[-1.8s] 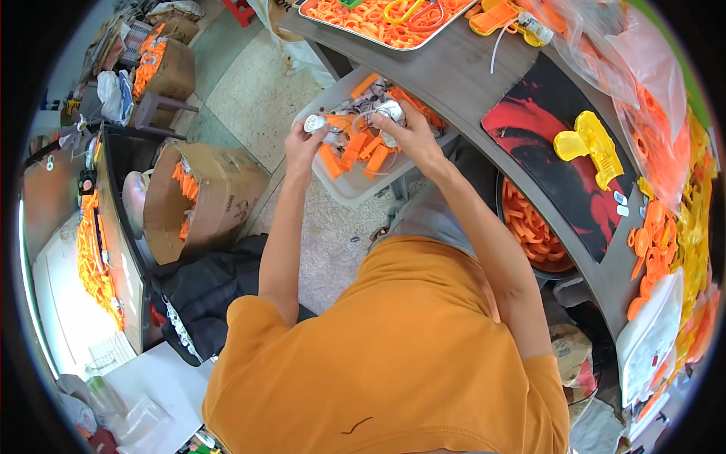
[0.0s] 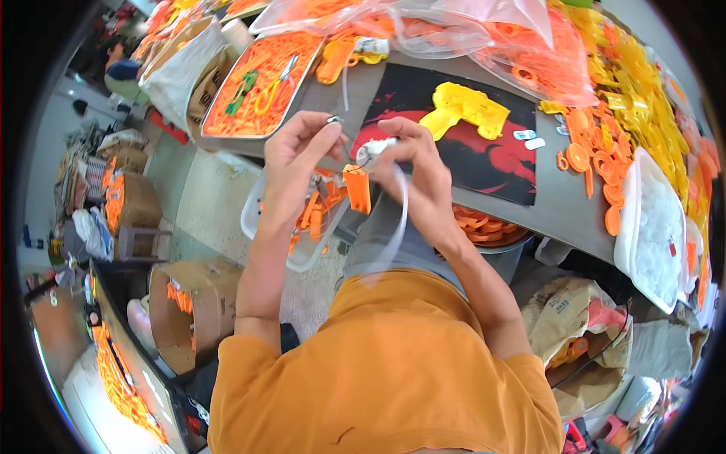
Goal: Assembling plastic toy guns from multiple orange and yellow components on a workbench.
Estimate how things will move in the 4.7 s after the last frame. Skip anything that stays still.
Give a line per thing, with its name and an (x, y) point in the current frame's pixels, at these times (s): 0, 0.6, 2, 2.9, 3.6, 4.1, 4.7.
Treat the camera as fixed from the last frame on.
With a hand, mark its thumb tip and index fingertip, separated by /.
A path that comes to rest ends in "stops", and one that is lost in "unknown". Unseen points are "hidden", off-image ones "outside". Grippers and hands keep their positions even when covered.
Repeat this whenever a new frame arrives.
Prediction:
yellow toy gun shell: (465, 109) (465, 109) (458, 102) (442, 96) (448, 97) (446, 99) (441, 94)
white motor mechanism with tube: (374, 152) (492, 131) (482, 118) (470, 102) (470, 102) (470, 102) (460, 113)
orange battery holder: (357, 188) (467, 193) (551, 155) (502, 157) (507, 94) (479, 89) (432, 113)
left hand: (334, 127)/(336, 124) (451, 160)/(454, 140) (440, 100)/(445, 83) (447, 110)/(443, 103) (447, 111)/(445, 107) (446, 93)/(443, 88) (435, 125)/(432, 107)
right hand: (375, 180)/(378, 162) (446, 165)/(445, 129) (476, 123)/(479, 126) (463, 110)/(475, 107) (517, 101)/(518, 97) (476, 100)/(489, 90) (458, 109)/(457, 99)

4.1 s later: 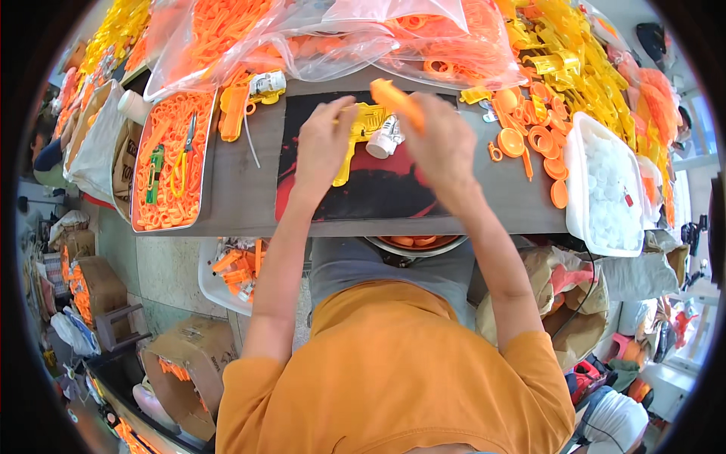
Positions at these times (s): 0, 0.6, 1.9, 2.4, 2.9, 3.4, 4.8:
yellow toy gun shell: (363, 123) (357, 118) (352, 119) (351, 119) (364, 118) (370, 129) (378, 131)
white motor mechanism with tube: (386, 138) (380, 145) (378, 150) (368, 150) (367, 152) (396, 123) (361, 103)
orange battery holder: (397, 102) (352, 140) (343, 140) (338, 133) (344, 134) (350, 136) (335, 149)
left hand: (361, 118)/(358, 109) (357, 155)/(349, 136) (340, 152)/(341, 136) (342, 146)/(339, 129) (350, 128)/(355, 117) (362, 136)/(362, 123) (362, 116)/(362, 89)
right hand: (396, 119)/(409, 103) (379, 129)/(375, 117) (377, 125)/(369, 121) (375, 133)/(368, 121) (372, 142)/(369, 122) (399, 139)/(388, 110) (411, 134)/(414, 124)

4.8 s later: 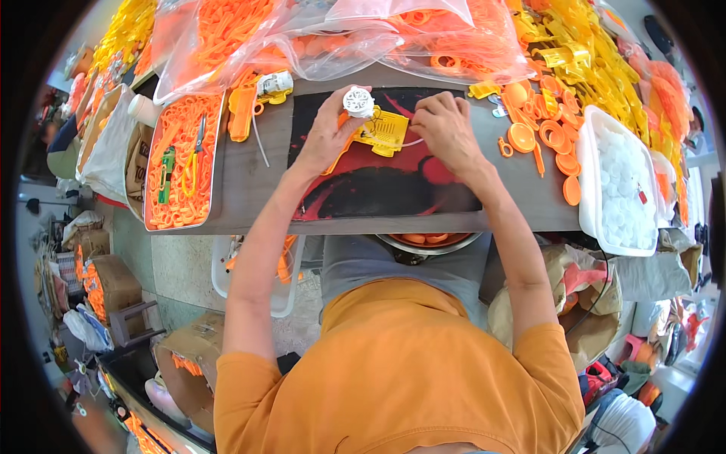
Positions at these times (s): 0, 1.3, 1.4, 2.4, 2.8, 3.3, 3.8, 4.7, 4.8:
white motor mechanism with tube: (358, 103) (382, 114) (382, 113) (388, 113) (369, 97) (388, 105) stops
left hand: (363, 116)/(361, 89) (375, 122)/(377, 93) (376, 122)/(378, 93) (379, 125)/(385, 99) (368, 116)/(371, 88) (377, 116)/(389, 92) stops
right hand: (414, 131)/(416, 122) (383, 128)/(388, 118) (383, 128)/(389, 118) (388, 142)/(398, 102) (384, 146)/(400, 90) (389, 141)/(406, 88) (386, 140)/(402, 86) (379, 140)/(400, 86) (375, 133)/(403, 80)

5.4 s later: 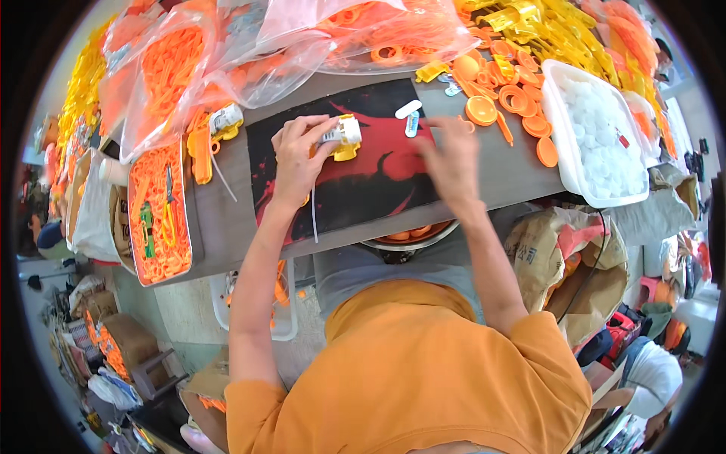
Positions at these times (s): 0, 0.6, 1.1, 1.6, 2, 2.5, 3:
yellow toy gun shell: (340, 148) (333, 134) (329, 135) (322, 131) (326, 130) (333, 137) (312, 131)
orange battery holder: (305, 163) (317, 151) (328, 163) (323, 174) (323, 174) (319, 169) hidden
orange ring trigger: (467, 125) (387, 165) (344, 157) (331, 153) (337, 157) (333, 159) hidden
left hand: (335, 142)/(337, 121) (327, 149)/(318, 139) (321, 141)/(310, 128) (330, 139)/(312, 130) (332, 140)/(312, 131) (329, 140)/(317, 124) (338, 149)/(335, 142)
right hand: (421, 143)/(431, 121) (393, 177)/(398, 170) (353, 169)/(352, 155) (353, 163)/(336, 149) (354, 165)/(350, 146) (352, 149)/(350, 125) (354, 145)/(343, 120)

